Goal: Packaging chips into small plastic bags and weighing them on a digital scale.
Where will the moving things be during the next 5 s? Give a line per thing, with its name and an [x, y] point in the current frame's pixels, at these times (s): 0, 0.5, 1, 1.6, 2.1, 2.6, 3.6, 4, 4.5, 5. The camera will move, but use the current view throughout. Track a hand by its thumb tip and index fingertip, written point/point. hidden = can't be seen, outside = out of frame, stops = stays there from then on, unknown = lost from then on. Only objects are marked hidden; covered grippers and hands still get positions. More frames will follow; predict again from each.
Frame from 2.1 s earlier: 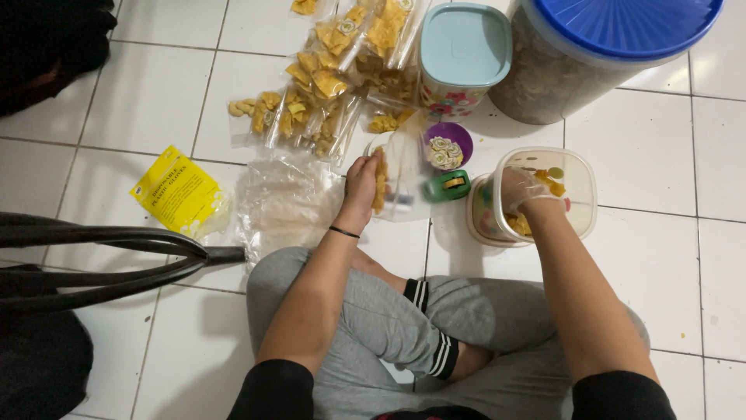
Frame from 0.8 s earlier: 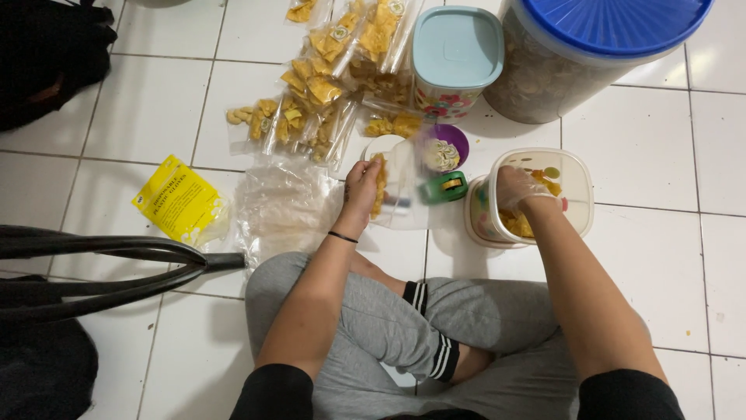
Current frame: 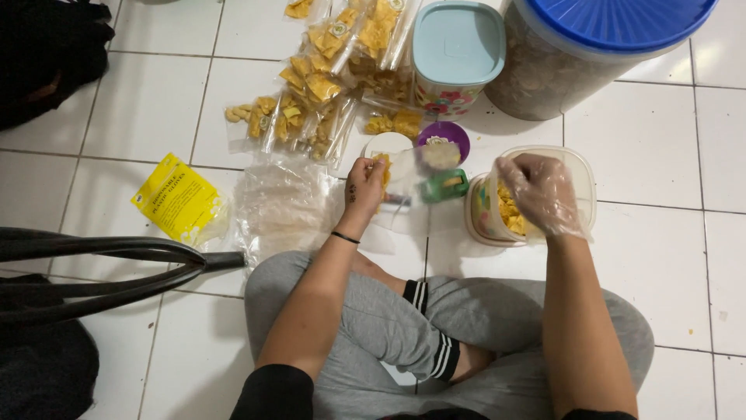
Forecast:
small clear plastic bag of chips: [397, 178] [409, 209] [428, 220] [413, 214] stops
left hand: [382, 162]/[381, 166] [413, 173]/[393, 192] [411, 203]/[406, 211] [403, 193]/[400, 204] stops
right hand: [498, 166]/[498, 176] [422, 209]/[431, 212] [469, 196]/[477, 206] [492, 205]/[499, 193] [496, 193]/[498, 190] [493, 186]/[496, 191] [484, 187]/[490, 190] [487, 191]/[487, 190] [485, 182]/[487, 181] [492, 175]/[495, 177]

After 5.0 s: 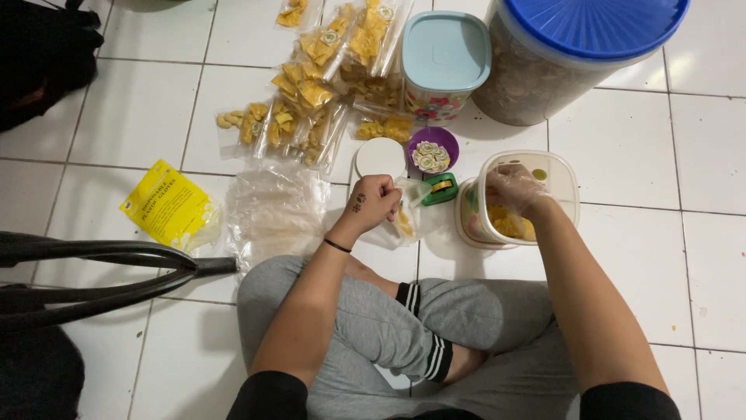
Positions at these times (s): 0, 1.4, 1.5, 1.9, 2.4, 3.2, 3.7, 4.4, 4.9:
small clear plastic bag of chips: [404, 216] [406, 211] [407, 211] [402, 212] [403, 211] [374, 174] [373, 173] [374, 177] [375, 179]
pinch of yellow chips: hidden [496, 175] [464, 182] [415, 194] [407, 196] hidden hidden hidden hidden
small yellow chip fragment: hidden hidden hidden hidden [387, 244] [387, 244] hidden hidden [381, 165]
left hand: [398, 196]/[393, 205] [400, 195]/[395, 205] [401, 195]/[396, 205] [399, 192]/[394, 202] [399, 192]/[396, 203] [353, 158]/[351, 172] stops
right hand: [483, 176]/[486, 178] [493, 182]/[494, 162] [466, 187]/[462, 166] [419, 206]/[413, 190] [417, 199]/[409, 184] [401, 257]/[398, 231] [400, 249]/[395, 247] [404, 253]/[403, 234] [413, 193]/[429, 149]

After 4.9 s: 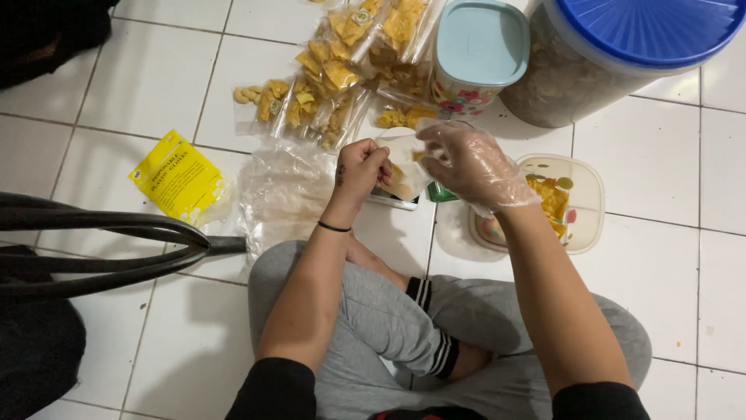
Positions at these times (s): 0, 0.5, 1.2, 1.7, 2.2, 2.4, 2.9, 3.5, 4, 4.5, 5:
small clear plastic bag of chips: [402, 168] [397, 162] [404, 128] [404, 128] [406, 133] [422, 122] [507, 228] [544, 257] [554, 257] [551, 255] [555, 265]
left hand: [382, 143]/[379, 157] [379, 133]/[375, 149] [375, 130]/[378, 142] [380, 129]/[383, 142] [381, 131]/[379, 136] [402, 135]/[364, 114] [469, 229]/[470, 220] [515, 239]/[509, 236] [529, 228]/[524, 233] [526, 231]/[522, 229] [532, 241]/[535, 225]
right hand: [438, 185]/[459, 140] [415, 164]/[413, 158] [440, 127]/[460, 115] [442, 125]/[461, 117] [437, 122]/[438, 126] [458, 128]/[458, 135] [544, 202]/[545, 208] [535, 261]/[535, 243] [550, 258]/[550, 239] [557, 248]/[550, 249] [569, 244]/[557, 255]

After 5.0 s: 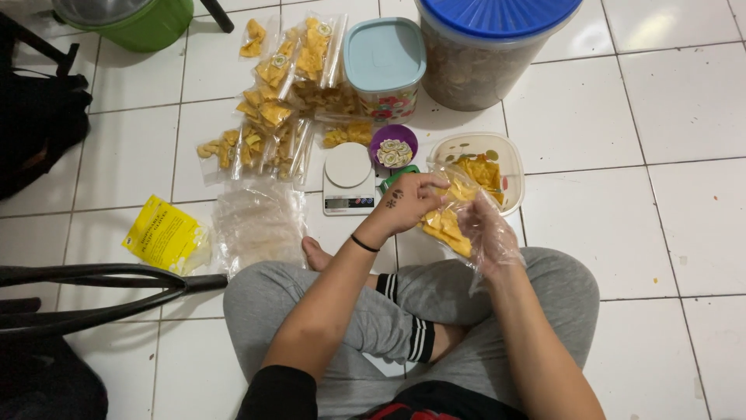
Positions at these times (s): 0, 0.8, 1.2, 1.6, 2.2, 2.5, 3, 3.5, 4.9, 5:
small clear plastic bag of chips: [453, 212] [454, 219] [451, 217] [447, 214] [379, 183] [342, 157] [329, 142] [329, 142] [344, 213] [351, 218]
left hand: [443, 201]/[447, 188] [446, 216]/[456, 194] [437, 205]/[444, 188] [428, 210]/[434, 196] [333, 175]/[335, 165] [299, 166]/[298, 163] [311, 157]/[309, 157] [312, 156]/[311, 156] [352, 188]/[354, 200] [363, 196]/[362, 209]
right hand: [478, 196]/[473, 209] [462, 201]/[455, 204] [475, 196]/[476, 198] [493, 185]/[492, 186] [397, 176]/[395, 181] [364, 145]/[361, 152] [371, 134]/[387, 121] [374, 123]/[391, 101] [350, 211]/[355, 206] [358, 219]/[365, 208]

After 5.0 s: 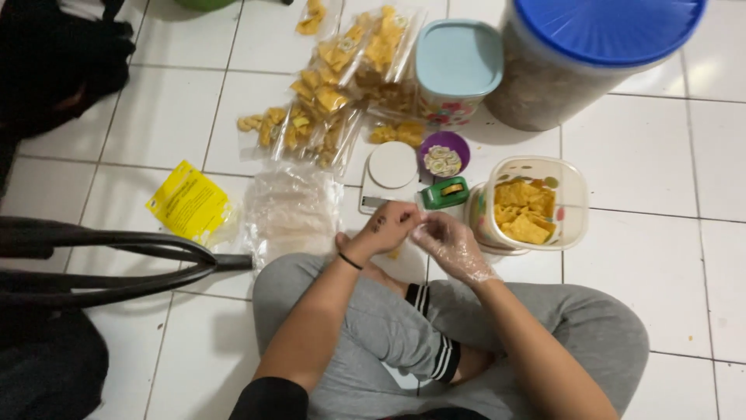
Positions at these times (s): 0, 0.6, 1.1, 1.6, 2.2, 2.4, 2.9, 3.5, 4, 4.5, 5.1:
small clear plastic bag of chips: [406, 236] [430, 245] [436, 229] [438, 231] [439, 222] [438, 222] [421, 203] stops
left hand: [420, 214]/[417, 227] [435, 223]/[429, 240] [437, 230]/[429, 243] [412, 216]/[398, 230] [421, 197]/[434, 213] [416, 189]/[431, 209] [399, 174]/[411, 182] stops
right hand: [414, 238]/[419, 226] [438, 238]/[440, 234] [426, 243]/[437, 240] [456, 231]/[460, 233] [468, 231]/[475, 234] [475, 233]/[479, 236] [506, 206]/[505, 189] [483, 203]/[488, 204] [488, 199]/[486, 205] [487, 209]/[487, 202] [482, 203]/[483, 204]

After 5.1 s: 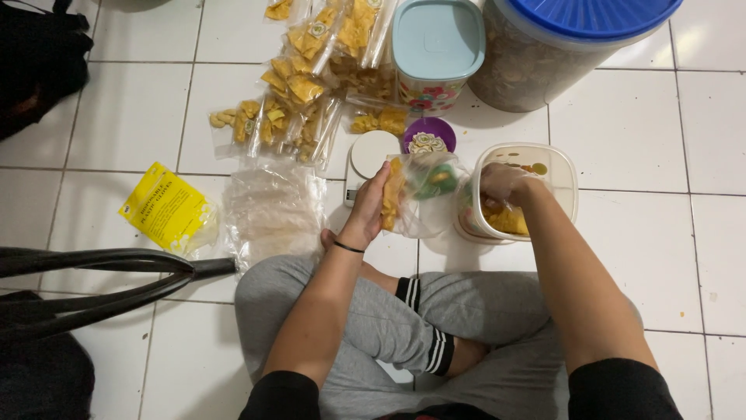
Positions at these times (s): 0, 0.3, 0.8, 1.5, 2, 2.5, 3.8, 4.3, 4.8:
small clear plastic bag of chips: [410, 194] [410, 195] [410, 196] [411, 196] [411, 195] [409, 194] [404, 181] [370, 157] [369, 142]
left hand: [385, 165]/[398, 174] [385, 165]/[398, 175] [386, 166]/[399, 176] [388, 167]/[401, 177] [388, 165]/[401, 177] [387, 164]/[398, 177] [366, 161]/[382, 170] [322, 153]/[329, 158] [313, 137]/[320, 140]
right hand: [470, 189]/[472, 190] [471, 186]/[474, 184] [466, 184]/[471, 187] [474, 183]/[474, 186] [479, 182]/[478, 180] [477, 181]/[479, 180] [455, 169]/[462, 153] [394, 143]/[394, 146] [414, 120]/[432, 110]

